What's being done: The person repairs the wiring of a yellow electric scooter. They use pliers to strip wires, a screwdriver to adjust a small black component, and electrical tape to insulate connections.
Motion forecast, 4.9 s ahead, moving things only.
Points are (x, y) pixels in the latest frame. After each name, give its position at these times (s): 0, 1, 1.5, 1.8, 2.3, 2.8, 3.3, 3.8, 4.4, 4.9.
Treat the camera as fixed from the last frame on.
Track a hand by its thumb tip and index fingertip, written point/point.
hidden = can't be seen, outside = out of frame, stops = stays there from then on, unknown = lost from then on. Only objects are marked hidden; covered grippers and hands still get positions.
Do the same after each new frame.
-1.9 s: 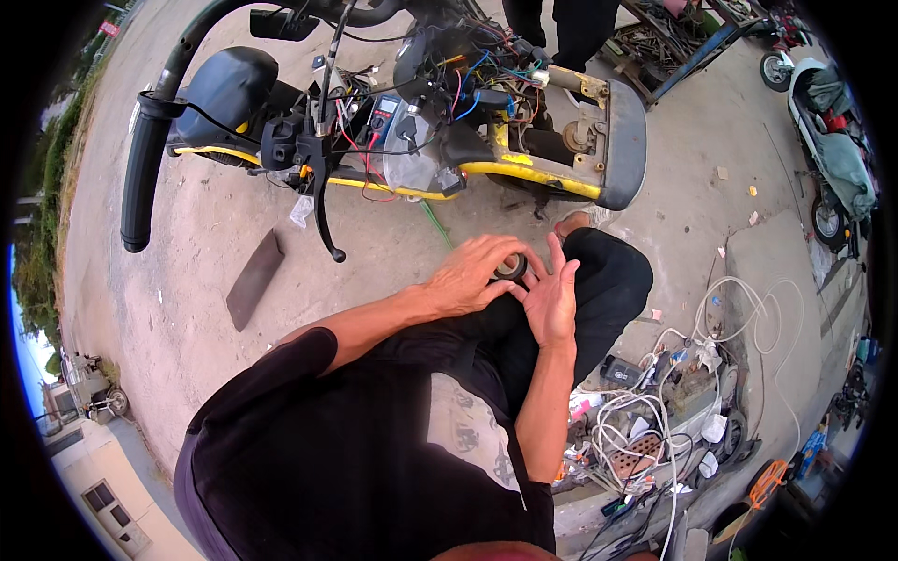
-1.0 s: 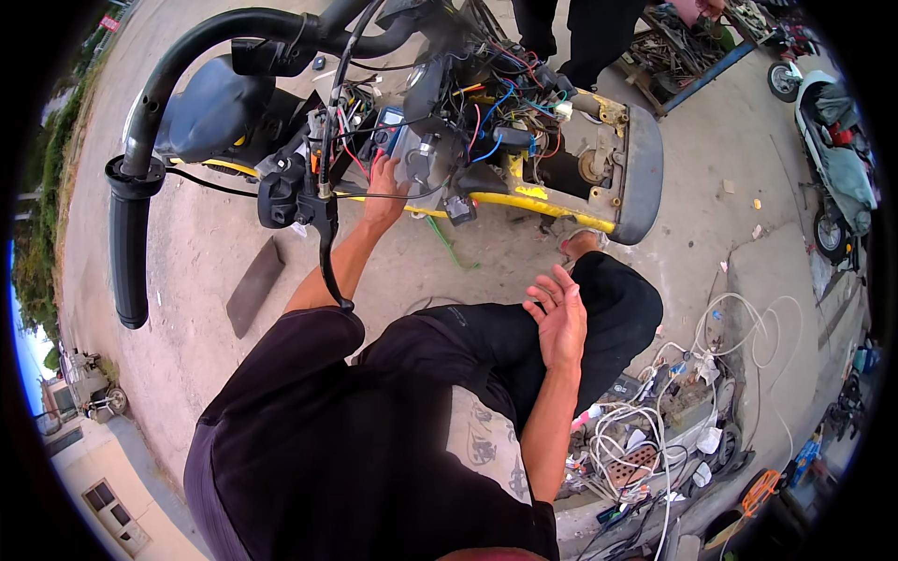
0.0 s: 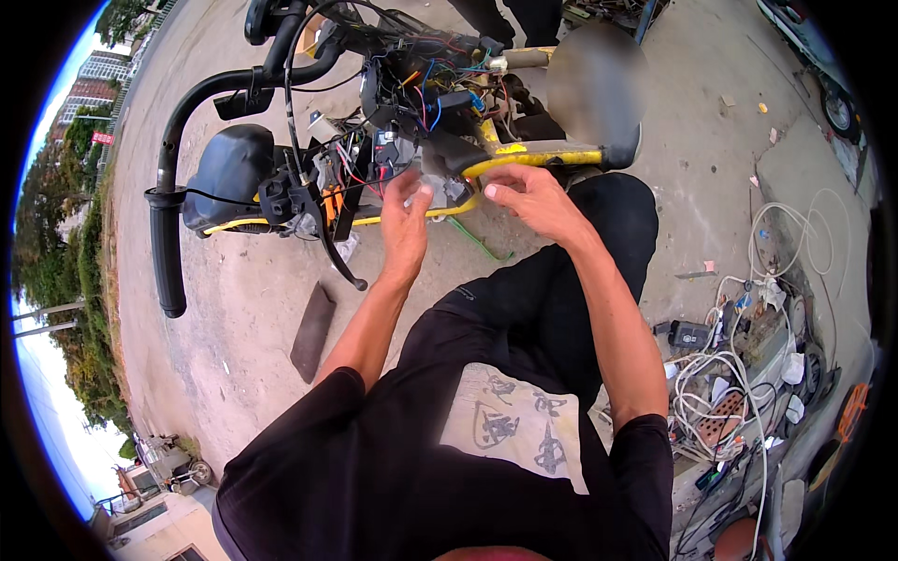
small black wired switch housing: (456, 189) (495, 220) (500, 223) (500, 223) (494, 223) (478, 230) (481, 230) (484, 229) (492, 228) (479, 216)
left hand: (427, 187)/(413, 170) (467, 174)/(469, 180) (328, 307)/(287, 297) (180, 349)/(156, 371) (437, 254)/(444, 252) (470, 229)/(471, 218) (473, 227)/(466, 218) (465, 225)/(472, 217) (470, 225)/(474, 217) (487, 240)/(462, 214)
right hand: (490, 190)/(489, 176) (491, 224)/(489, 203) (498, 222)/(493, 203) (495, 223)/(484, 206) (505, 222)/(488, 208) (493, 230)/(478, 210) (491, 230)/(476, 214) (490, 228)/(480, 216) (493, 226)/(479, 211) (487, 220)/(474, 199)

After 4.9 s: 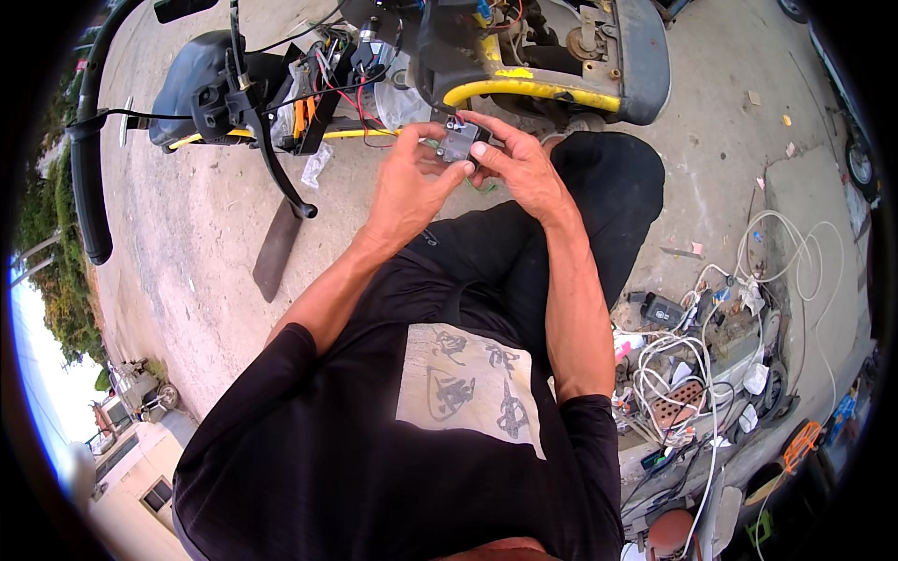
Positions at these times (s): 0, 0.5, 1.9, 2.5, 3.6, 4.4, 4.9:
small black wired switch housing: (463, 142) (460, 140) (475, 160) (499, 160) (483, 155) (480, 173) (464, 166)
black-handled screwdriver: hidden hidden hidden hidden (370, 147) (498, 145) (501, 150)
left hand: (468, 170)/(444, 137) (464, 164)/(455, 129) (460, 157)/(458, 145) (422, 143)/(425, 139) (370, 151)/(363, 130) (454, 181)/(470, 157) (462, 168)/(463, 142)
right hand: (472, 148)/(460, 121) (472, 142)/(463, 115) (475, 156)/(468, 133) (490, 160)/(492, 136) (481, 153)/(491, 134) (481, 169)/(479, 153) (491, 164)/(497, 140)

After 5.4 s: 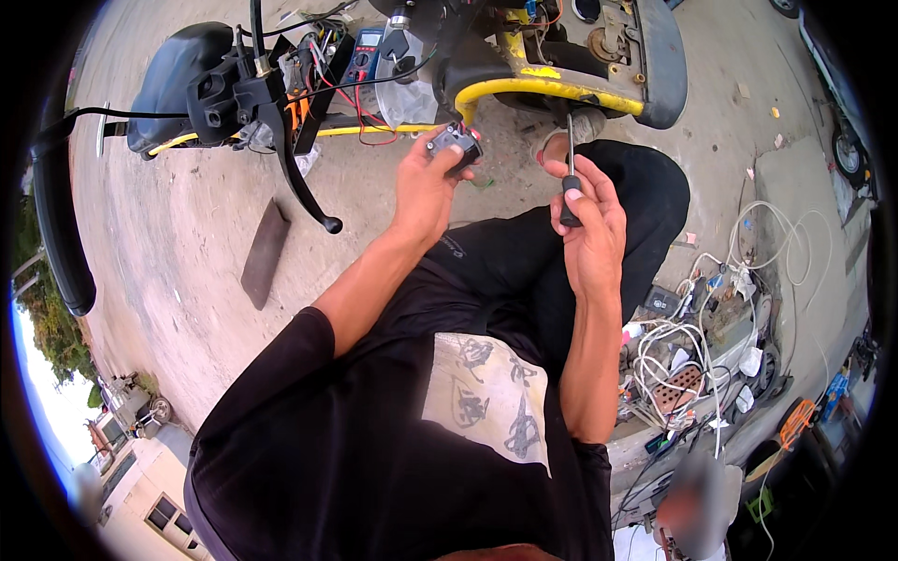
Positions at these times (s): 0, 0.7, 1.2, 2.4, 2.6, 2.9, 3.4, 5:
black-handled screwdriver: (571, 185) (512, 202) (504, 202) (501, 211) (486, 196) (499, 215) (513, 221) (495, 213)
left hand: (457, 148)/(454, 127) (469, 152)/(460, 135) (466, 155)/(450, 133) (454, 155)/(441, 129) (454, 154)/(443, 128) (452, 153)/(442, 127) (448, 147)/(438, 120) (448, 149)/(447, 119)
right hand: (569, 192)/(576, 154) (518, 221)/(519, 188) (511, 229)/(516, 190) (490, 221)/(497, 201) (487, 226)/(495, 198) (489, 215)/(499, 193) (511, 219)/(499, 212) (504, 247)/(501, 217)

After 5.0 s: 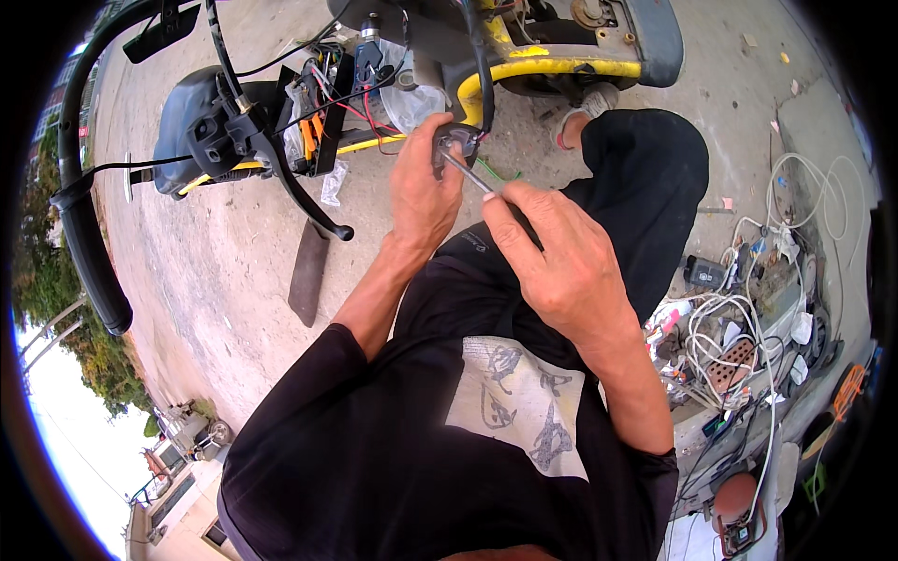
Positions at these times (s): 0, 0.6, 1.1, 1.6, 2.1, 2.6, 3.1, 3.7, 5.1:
small black wired switch housing: (455, 147) (447, 148) (448, 146) (475, 147) (486, 141) (486, 140) (483, 139) (485, 139) (500, 159)
black-handled screwdriver: (497, 198) (543, 190) (559, 170) (532, 160) (532, 148) (540, 142) (533, 139) (543, 129) hidden
left hand: (452, 144)/(445, 116) (448, 141)/(442, 119) (450, 135)/(454, 119) (478, 142)/(479, 118) (493, 141)/(485, 112) (502, 150)/(488, 113) (494, 148)/(483, 113) (501, 148)/(489, 111) (485, 135)/(503, 123)
right hand: (514, 231)/(501, 200) (535, 198)/(538, 171) (557, 183)/(548, 167) (512, 169)/(521, 144) (521, 158)/(516, 135) (519, 146)/(521, 132) (516, 151)/(520, 131) (520, 131)/(526, 117) (537, 139)/(520, 121)

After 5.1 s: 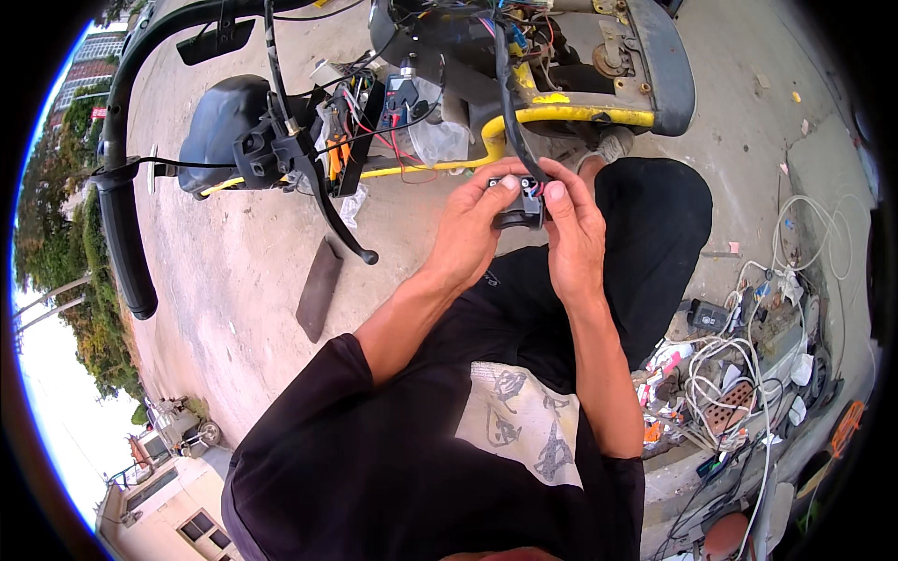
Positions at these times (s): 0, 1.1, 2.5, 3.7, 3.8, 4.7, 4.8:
small black wired switch housing: (516, 201) (500, 222) (505, 225) (507, 185) (509, 185) (576, 172) (569, 169)
left hand: (505, 177)/(521, 166) (337, 161)/(336, 148) (440, 227)/(445, 206) (444, 227)/(455, 231) (464, 241)/(479, 246) (635, 309)/(650, 304) (632, 308)/(647, 304)
right hand: (551, 184)/(537, 166) (503, 209)/(494, 192) (502, 229)/(505, 192) (501, 184)/(497, 163) (504, 182)/(500, 161) (571, 189)/(558, 143) (568, 188)/(552, 142)

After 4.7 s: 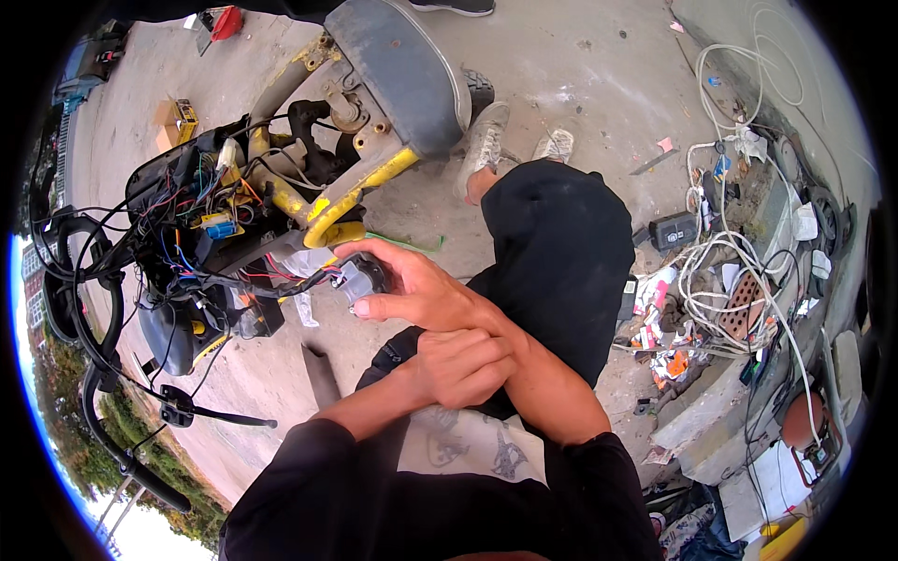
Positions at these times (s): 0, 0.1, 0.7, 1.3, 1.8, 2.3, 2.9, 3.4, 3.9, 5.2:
small black wired switch housing: (361, 279) (353, 281) (361, 279) (355, 287) (344, 306) (344, 302) (344, 302) (346, 305) (295, 246) (368, 204)
left hand: (498, 363)/(505, 358) (495, 363)/(502, 360) (392, 349)/(394, 354) (278, 324)/(277, 307) (241, 248)/(208, 231) (217, 245)/(196, 233) (212, 252)/(195, 237) (213, 259)/(203, 240) (214, 258)/(201, 242) (301, 329)/(282, 320)
right hand: (355, 310)/(336, 258) (352, 311)/(333, 259) (357, 313)/(345, 245) (360, 317)/(340, 247) (344, 341)/(327, 278) (339, 338)/(322, 281) (338, 339)/(322, 285) (324, 320)/(321, 293) (278, 255)/(255, 211) (350, 175)/(326, 162)

